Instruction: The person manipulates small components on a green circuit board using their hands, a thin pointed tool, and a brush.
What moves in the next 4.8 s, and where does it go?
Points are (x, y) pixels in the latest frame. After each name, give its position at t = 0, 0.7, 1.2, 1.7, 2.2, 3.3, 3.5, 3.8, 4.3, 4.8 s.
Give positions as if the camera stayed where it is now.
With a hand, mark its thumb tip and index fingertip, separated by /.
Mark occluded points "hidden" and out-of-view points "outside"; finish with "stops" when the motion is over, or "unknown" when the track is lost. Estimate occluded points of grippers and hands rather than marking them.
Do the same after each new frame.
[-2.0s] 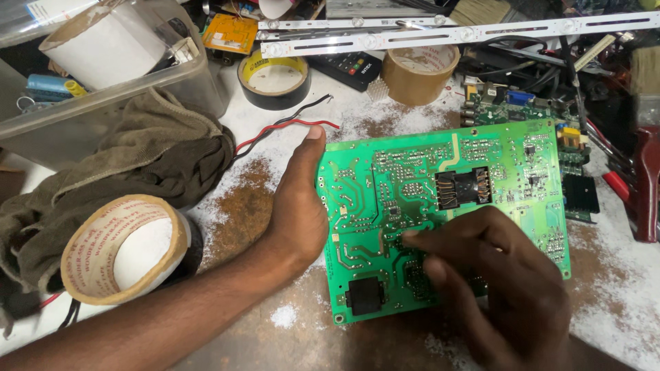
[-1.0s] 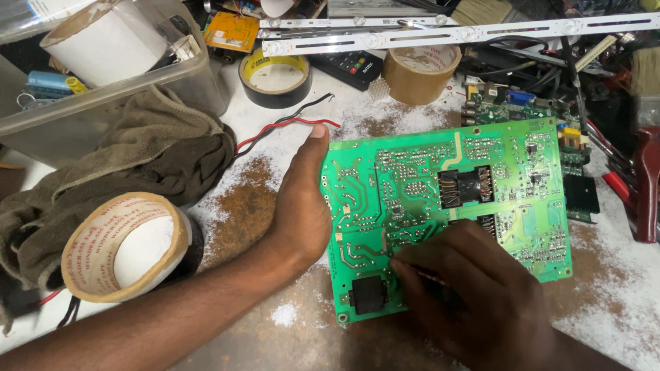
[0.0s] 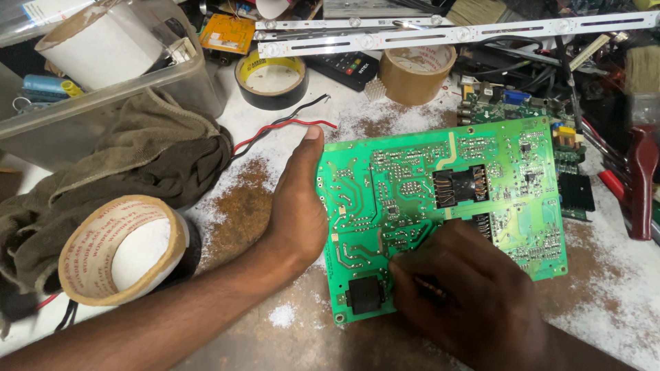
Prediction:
large green circuit board: (440, 218) (439, 216) (437, 215) (435, 213) (438, 242) (433, 260) (421, 260) (433, 225) (428, 213) (428, 203)
thin pointed tool with copper-wrapped handle: (425, 285) (428, 281) (427, 285) (420, 288) (436, 266) hidden hidden hidden (429, 265) (429, 261)
left hand: (311, 144)/(323, 133) (307, 145)/(329, 138) (306, 143)/(326, 137) (302, 144)/(321, 134) (320, 148)/(332, 143) (324, 147)/(340, 146) (332, 151)/(346, 154) (318, 163)/(330, 157) (301, 160)/(340, 168) (293, 164)/(334, 172)
right hand: (394, 270)/(404, 264) (392, 270)/(405, 263) (390, 267)/(406, 263) (391, 264)/(406, 263) (408, 252)/(415, 239) (419, 263)/(404, 240) (435, 235)/(431, 218) (448, 268)/(454, 252) (394, 249)/(406, 247) (397, 246)/(408, 245)

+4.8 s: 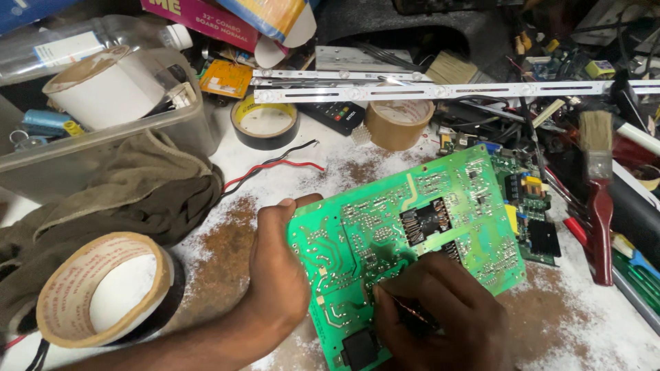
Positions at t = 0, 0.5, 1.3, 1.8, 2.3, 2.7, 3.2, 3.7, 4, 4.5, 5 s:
large green circuit board: (407, 256) (400, 251) (405, 256) (412, 262) (410, 289) (407, 346) (407, 346) (370, 325) (379, 318) (368, 322) (368, 322)
thin pointed tool with copper-wrapped handle: (408, 309) (406, 313) (410, 309) (414, 313) (423, 311) (484, 287) hidden hidden hidden (453, 337) (439, 355)
left hand: (282, 204)/(322, 213) (282, 208)/(320, 221) (290, 206)/(323, 211) (296, 207)/(327, 214) (322, 233)/(319, 227) (307, 274)/(276, 275) (341, 236)/(349, 256) (328, 228)/(298, 249) (323, 229)/(291, 247) (317, 155)/(329, 161) (336, 175)/(347, 193)
right hand: (378, 292)/(389, 292) (373, 293)/(386, 291) (380, 290)/(395, 296) (378, 296)/(396, 302) (392, 299)/(399, 296) (447, 276)/(453, 268) (525, 233)/(534, 229) (429, 207)/(432, 202) (455, 262)/(457, 258) (419, 347)/(420, 333) (419, 360)/(415, 349)

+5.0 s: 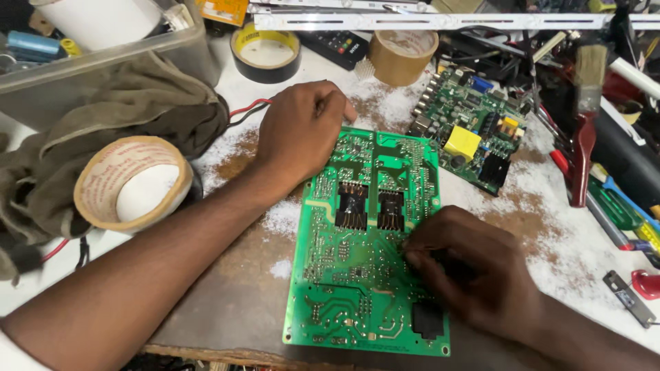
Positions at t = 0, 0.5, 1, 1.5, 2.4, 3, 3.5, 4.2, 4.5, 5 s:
thin pointed tool with copper-wrapped handle: (433, 250) (420, 270) (418, 278) (411, 284) (419, 283) (416, 282) (418, 291) stops
left hand: (338, 96)/(347, 117) (332, 89)/(346, 116) (335, 87)/(347, 115) (339, 91)/(349, 119) (340, 95)/(349, 127) (340, 94)/(347, 129) (361, 115)/(337, 134) (362, 134)/(344, 134) stops
right hand: (415, 256)/(413, 247) (400, 280)/(398, 273) (398, 291)/(400, 284) (391, 298)/(390, 289) (398, 296)/(398, 291) (396, 297)/(398, 292) (397, 299)/(397, 294) stops

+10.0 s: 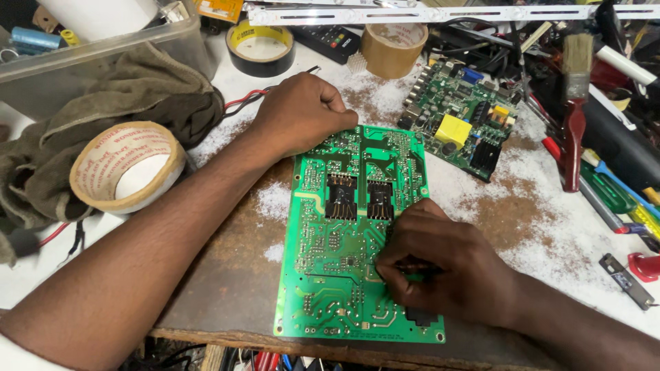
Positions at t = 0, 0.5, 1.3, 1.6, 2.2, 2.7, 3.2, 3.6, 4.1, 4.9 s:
right hand: (386, 271)/(390, 266) (388, 278)/(385, 269) (384, 288)/(380, 274) (383, 285)/(380, 277) (384, 289)/(382, 281) (384, 289)/(382, 281) (385, 287)/(383, 279) (385, 289)/(384, 280) (383, 285)/(380, 279) (381, 285)/(381, 279)

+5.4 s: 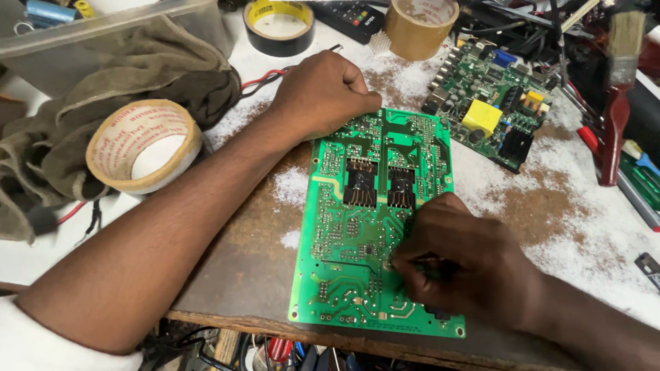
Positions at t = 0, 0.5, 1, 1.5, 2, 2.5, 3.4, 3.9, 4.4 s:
thin pointed tool with copper-wrapped handle: (426, 261) (435, 269) (432, 253) (468, 216) (495, 213) (524, 210) (524, 210) (524, 210) hidden
blue-handled toothbrush: (647, 166) (647, 166) (647, 166) (647, 166) (647, 166) (645, 168) (641, 174) (475, 251) (548, 237)
right hand: (408, 281)/(406, 270) (408, 276)/(409, 270) (410, 267)/(409, 255) (434, 222)/(437, 209) (485, 180)/(481, 161) (627, 157)/(640, 144) (638, 168)/(561, 147) (441, 283)/(434, 271) (516, 236)/(479, 237)

